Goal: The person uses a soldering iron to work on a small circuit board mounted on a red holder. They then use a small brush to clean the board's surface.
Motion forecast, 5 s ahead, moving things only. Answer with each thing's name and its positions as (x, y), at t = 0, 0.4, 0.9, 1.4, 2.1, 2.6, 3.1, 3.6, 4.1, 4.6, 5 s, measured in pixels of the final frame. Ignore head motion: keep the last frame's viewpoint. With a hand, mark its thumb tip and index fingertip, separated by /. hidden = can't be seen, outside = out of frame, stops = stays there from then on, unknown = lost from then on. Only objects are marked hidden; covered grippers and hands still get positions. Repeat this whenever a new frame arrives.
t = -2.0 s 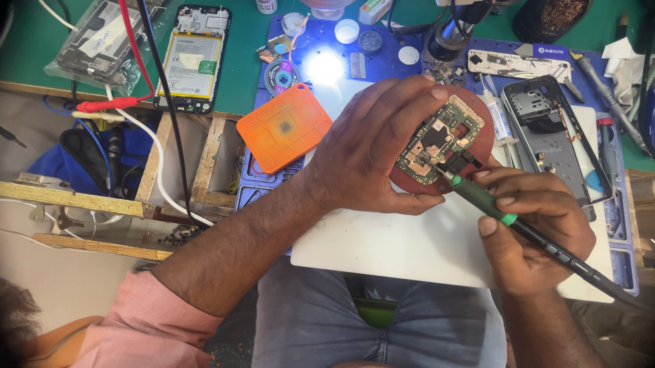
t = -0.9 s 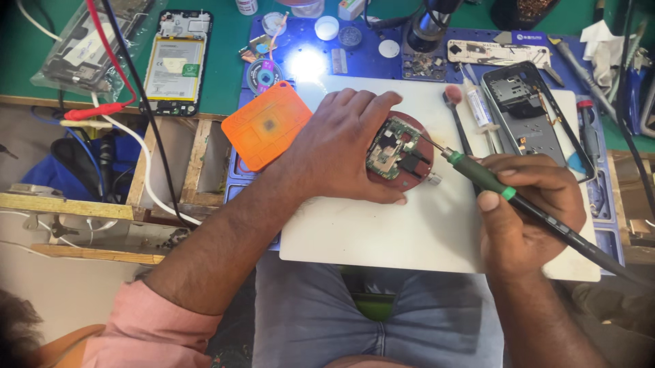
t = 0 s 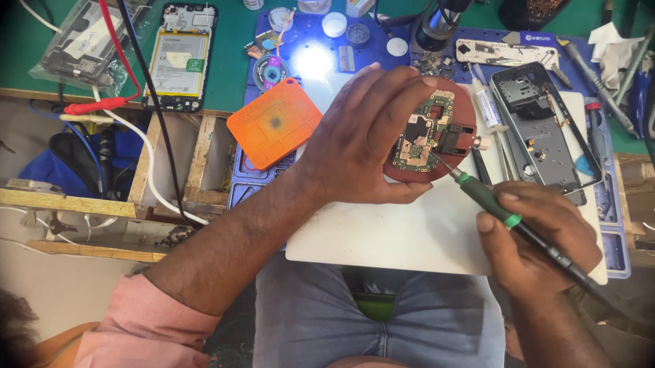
green and black soldering iron: (517, 225) (492, 245) (486, 240) (485, 238) (485, 238) (484, 237) (484, 236) (485, 236) (486, 236) (494, 238) (505, 240)
right hand: (482, 211)/(508, 199) (460, 224)/(485, 211) (456, 221)/(477, 209) (455, 217)/(474, 207) (454, 216)/(472, 204) unknown

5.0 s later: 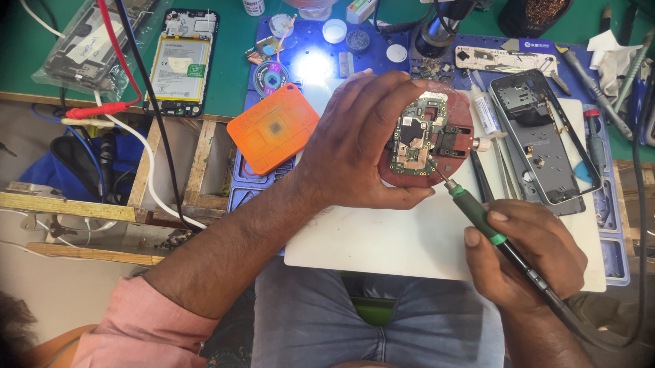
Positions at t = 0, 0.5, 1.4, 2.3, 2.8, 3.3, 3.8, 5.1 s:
round red holder with circuit board: (424, 134) (408, 147) (417, 141) (419, 136) stops
green and black soldering iron: (503, 244) (509, 234) (512, 219) (488, 236) stops
left hand: (428, 188)/(415, 86) (414, 189)/(412, 97) (409, 186)/(419, 96) (420, 181)/(417, 92) stops
right hand: (470, 224)/(498, 217) (479, 218)/(505, 210) (482, 205)/(505, 193) (458, 218)/(476, 206) stops

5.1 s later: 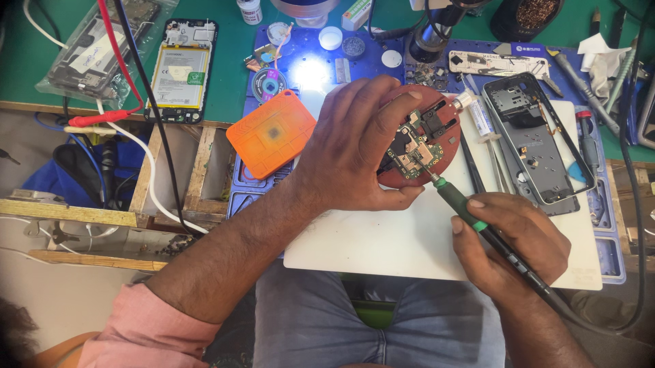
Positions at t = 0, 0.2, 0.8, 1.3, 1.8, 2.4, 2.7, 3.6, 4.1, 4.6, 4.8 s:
round red holder with circuit board: (416, 137) (416, 137) (417, 136) (429, 141) (411, 166) (406, 170) (413, 169) (415, 160) (419, 159) stops
green and black soldering iron: (487, 233) (487, 233) (490, 234) (511, 241) (519, 225) (528, 206) (517, 217) (507, 218) stops
left hand: (417, 183)/(412, 96) (418, 182)/(411, 95) (419, 182)/(412, 95) (414, 187)/(427, 114) (395, 210)/(431, 120) (393, 217)/(422, 121) (395, 220)/(434, 119) (397, 212)/(433, 114) (394, 216)/(439, 118) stops
right hand: (457, 218)/(474, 205) (456, 218)/(475, 205) (461, 218)/(481, 207) (479, 225)/(504, 215) (490, 216)/(514, 205) (501, 203)/(509, 187) (487, 217)/(497, 203) (477, 218)/(484, 204) (479, 213)/(485, 197) (477, 218)/(483, 202) (476, 218)/(483, 203)

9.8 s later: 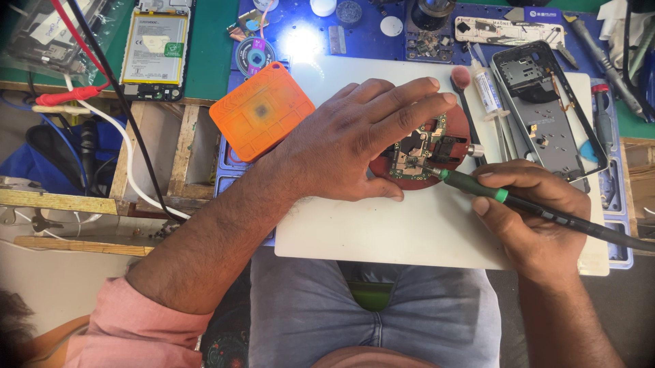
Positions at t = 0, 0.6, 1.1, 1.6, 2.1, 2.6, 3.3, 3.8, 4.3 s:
round red holder with circuit board: (422, 144) (421, 144) (421, 144) (421, 144) (420, 145) (419, 145) (407, 143) (403, 147) (410, 146)
green and black soldering iron: (514, 200) (514, 199) (513, 200) (513, 199) (514, 199) (515, 199) (528, 196) (527, 191) (532, 187)
left hand: (393, 205)/(446, 96) (392, 205)/(446, 96) (392, 205)/(445, 97) (393, 205)/(446, 95) (393, 203)/(446, 96) (394, 205)/(445, 96) (399, 199)/(420, 78) (393, 195)/(422, 89) (397, 197)/(430, 93)
right hand: (480, 204)/(488, 186) (480, 203)/(489, 187) (482, 202)/(489, 186) (482, 202)/(489, 186) (483, 202)/(490, 186) (483, 201)/(490, 186) (496, 196)/(501, 182) (494, 190)/(502, 177) (500, 183)/(503, 182)

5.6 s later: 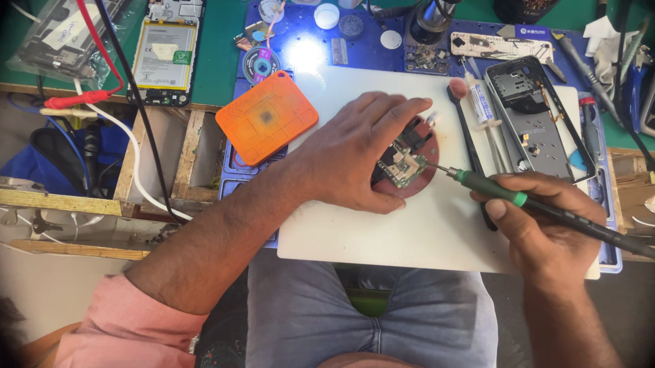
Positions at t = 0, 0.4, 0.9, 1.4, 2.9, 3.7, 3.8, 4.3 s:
round red holder with circuit board: (402, 155) (412, 149) (415, 147) (404, 144) stops
green and black soldering iron: (529, 202) (522, 199) (520, 200) (519, 201) (505, 195) stops
left hand: (396, 199)/(425, 101) (401, 203)/(435, 103) (404, 201)/(439, 105) (407, 190)/(419, 80) (406, 193)/(422, 82) stops
right hand: (496, 203)/(503, 186) (486, 201)/(495, 185) (485, 200)/(493, 185) (483, 196)/(495, 185) (471, 195)/(484, 179) stops

